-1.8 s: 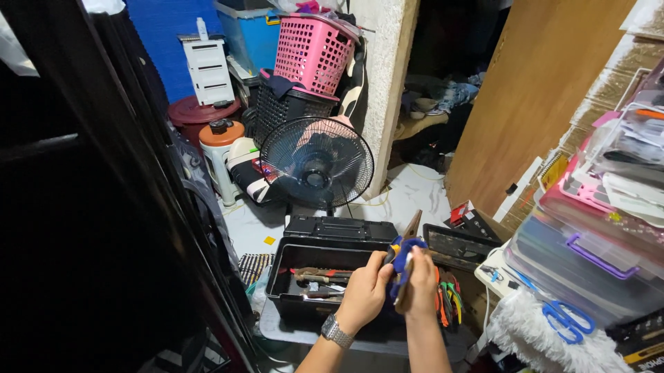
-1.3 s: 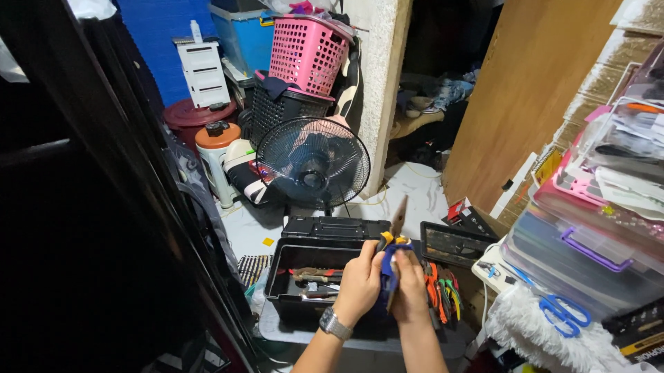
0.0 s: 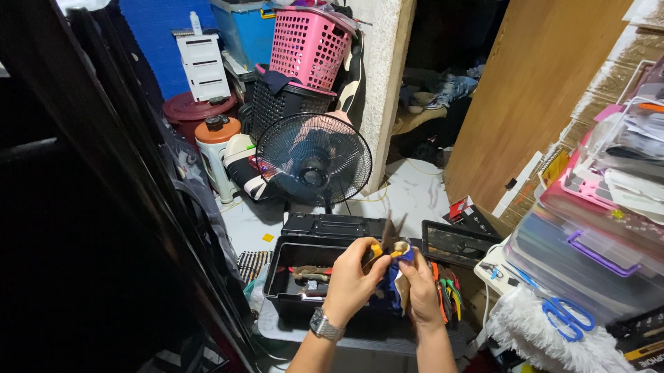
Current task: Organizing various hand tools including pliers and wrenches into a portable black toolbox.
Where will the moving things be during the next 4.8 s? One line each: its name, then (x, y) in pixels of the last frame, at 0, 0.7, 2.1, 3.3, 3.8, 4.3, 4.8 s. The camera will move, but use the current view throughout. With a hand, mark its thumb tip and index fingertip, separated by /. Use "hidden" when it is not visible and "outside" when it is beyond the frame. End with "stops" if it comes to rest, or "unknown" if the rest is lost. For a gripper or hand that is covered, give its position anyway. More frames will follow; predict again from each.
yellow-handled long-nose pliers: (385, 249) (378, 252) (386, 251) (370, 245) (375, 245) (370, 239) (389, 249)
blue and beige cloth: (399, 278) (402, 295) (401, 260) (396, 286) (398, 291) (392, 286) (395, 271)
left hand: (385, 256)/(378, 244) (382, 260)/(375, 249) (377, 262)/(383, 278) (362, 247)/(373, 241) (365, 246)/(375, 239) (358, 241)/(372, 249) (374, 252)/(381, 264)
right hand: (402, 262)/(398, 247) (405, 256)/(391, 260) (402, 240)/(399, 233) (393, 265)/(382, 259) (397, 268)/(387, 265) (388, 267)/(384, 261) (402, 245)/(394, 243)

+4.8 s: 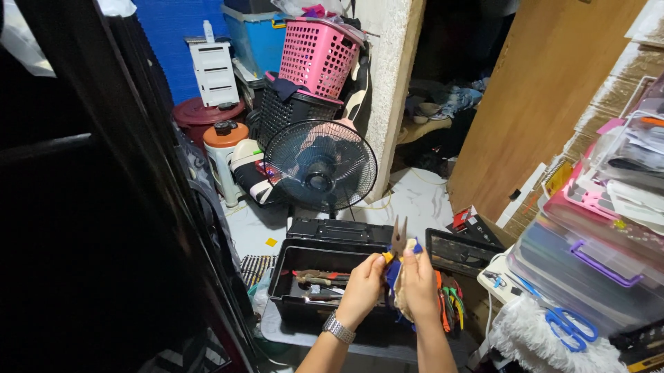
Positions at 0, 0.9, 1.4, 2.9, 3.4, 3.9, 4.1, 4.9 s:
yellow-handled long-nose pliers: (395, 253) (391, 249) (377, 240) (392, 241) (394, 244) (356, 241) (352, 248) (313, 275)
blue and beige cloth: (400, 276) (392, 279) (399, 270) (395, 268) (393, 274) (372, 281) (372, 282) (358, 280)
left hand: (381, 256)/(387, 267) (379, 255)/(382, 257) (378, 250)/(375, 248) (383, 253)/(380, 249) (382, 258)/(379, 254) (350, 251)/(350, 255) (311, 248)/(305, 251) (297, 256)/(286, 250)
right hand: (409, 250)/(400, 248) (400, 256)/(388, 260) (423, 260)/(405, 259) (396, 256)/(396, 248) (408, 247)/(399, 257) (370, 255)/(373, 251) (366, 263)/(365, 268) (320, 274)/(322, 270)

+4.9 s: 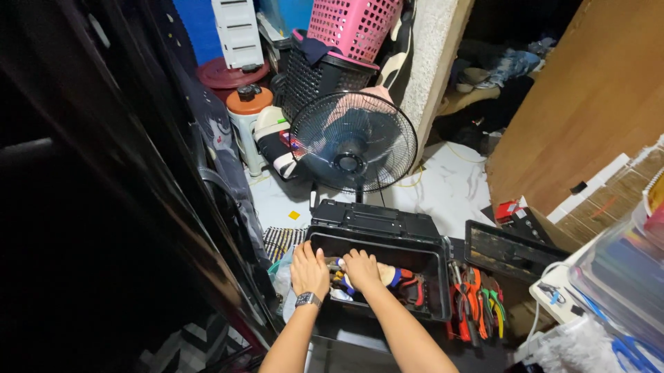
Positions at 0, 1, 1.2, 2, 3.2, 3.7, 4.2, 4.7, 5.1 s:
yellow-handled long-nose pliers: (337, 275) (336, 277) (334, 271) hidden hidden (313, 284) stops
red-handled long-nose pliers: (458, 300) (458, 300) (458, 300) (458, 300) (456, 286) (458, 242) (438, 249) (434, 258) (432, 262)
blue and beige cloth: (384, 276) (378, 284) (349, 289) (335, 289) (460, 308) (460, 284) (449, 294) (441, 291) (441, 290)
left hand: (319, 249)/(308, 241) (318, 257)/(304, 247) (313, 252)/(302, 245) (308, 251)/(298, 243) (316, 261)/(310, 246) (353, 257)/(351, 255) (418, 263)/(415, 257) (424, 269)/(421, 272) (418, 272)/(419, 278)
right hand: (342, 267)/(345, 261) (342, 290)/(340, 282) (341, 276)/(342, 273) (313, 272)/(311, 269) (457, 293)/(463, 283) (456, 258)/(464, 256) (442, 276)/(452, 268) (434, 277)/(442, 275) (431, 279)/(442, 274)

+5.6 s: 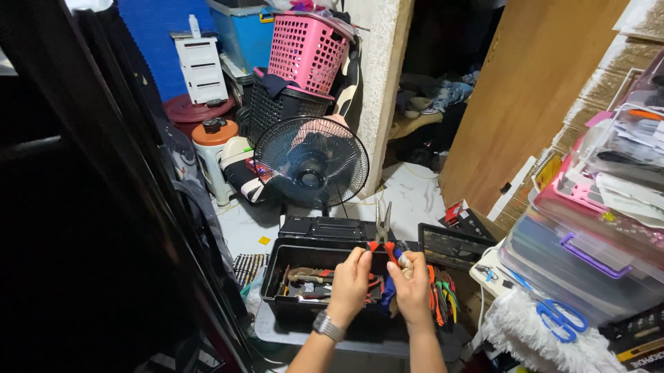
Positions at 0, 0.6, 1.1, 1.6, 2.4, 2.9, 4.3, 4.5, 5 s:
red-handled long-nose pliers: (382, 243) (363, 242) (379, 242) (383, 250) (383, 248) (380, 242) (367, 233) (383, 240) (403, 249)
blue and beige cloth: (395, 277) (378, 285) (395, 260) (393, 283) (397, 258) (385, 268) (401, 268) (388, 261) (401, 271)
left hand: (368, 253)/(367, 264) (357, 247)/(371, 245) (374, 258)/(370, 254) (372, 257)/(371, 254) (373, 254)/(375, 258) (372, 252)/(376, 248) (362, 245)/(366, 237) (386, 259)/(380, 241) (384, 262)/(383, 256)
right hand: (386, 266)/(394, 262) (381, 262)/(377, 262) (415, 259)/(396, 250) (390, 257)/(388, 255) (401, 257)/(400, 246) (401, 252)/(388, 239) (430, 256)/(417, 253) (415, 253)/(400, 250) (419, 253)/(403, 252)

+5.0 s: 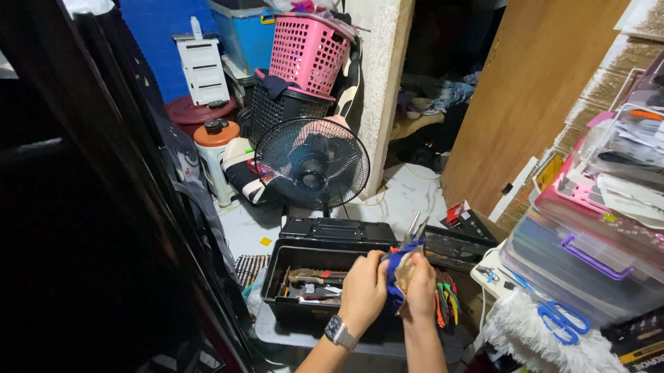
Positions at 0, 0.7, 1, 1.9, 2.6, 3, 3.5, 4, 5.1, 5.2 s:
red-handled long-nose pliers: (402, 250) (400, 251) (400, 252) (393, 247) (397, 256) (380, 244) (388, 246) (367, 237) (394, 247) (393, 248)
blue and beige cloth: (402, 271) (400, 277) (401, 283) (399, 281) (408, 290) (394, 270) (394, 278) (397, 265) (395, 268) (393, 272)
left hand: (384, 263)/(382, 257) (384, 261)/(388, 261) (383, 261)/(388, 264) (380, 258)/(383, 258) (382, 264)/(387, 266) (368, 255)/(370, 255) (376, 260)/(382, 262) (363, 250)/(362, 241) (378, 259)/(381, 256) (378, 258)/(381, 259)
right hand: (419, 253)/(403, 253) (418, 255)/(404, 259) (416, 257)/(408, 260) (411, 248)/(396, 263) (414, 251)/(397, 268) (416, 257)/(401, 255) (411, 254)/(394, 254) (427, 255)/(410, 250) (407, 255)/(401, 249) (406, 251)/(395, 251)

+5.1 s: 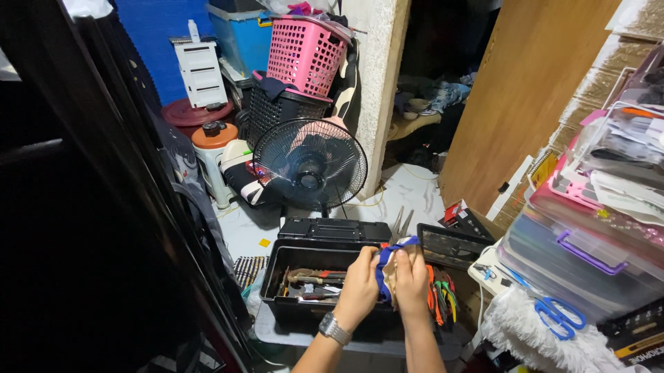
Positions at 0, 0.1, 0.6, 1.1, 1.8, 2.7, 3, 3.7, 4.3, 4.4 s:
red-handled long-nose pliers: (392, 245) (391, 246) (394, 254) (382, 243) (378, 244) (379, 242) (380, 243) (369, 233) (387, 247) (389, 249)
blue and beige cloth: (393, 266) (391, 270) (400, 290) (394, 266) (405, 271) (382, 271) (384, 275) (400, 264) (393, 272) (391, 267)
left hand: (376, 257)/(380, 254) (376, 255)/(379, 257) (379, 261)/(381, 264) (370, 254)/(371, 258) (365, 250)/(368, 254) (365, 249)/(370, 255) (367, 251)/(371, 257) (370, 252)/(368, 242) (378, 258)/(375, 253) (377, 261)/(376, 257)
right hand: (405, 252)/(400, 247) (404, 249)/(394, 249) (402, 258)/(391, 261) (409, 252)/(403, 250) (425, 252)/(405, 252) (388, 253)/(383, 252) (387, 256)/(394, 254) (428, 252)/(413, 246) (402, 245)/(387, 254) (404, 246)/(389, 253)

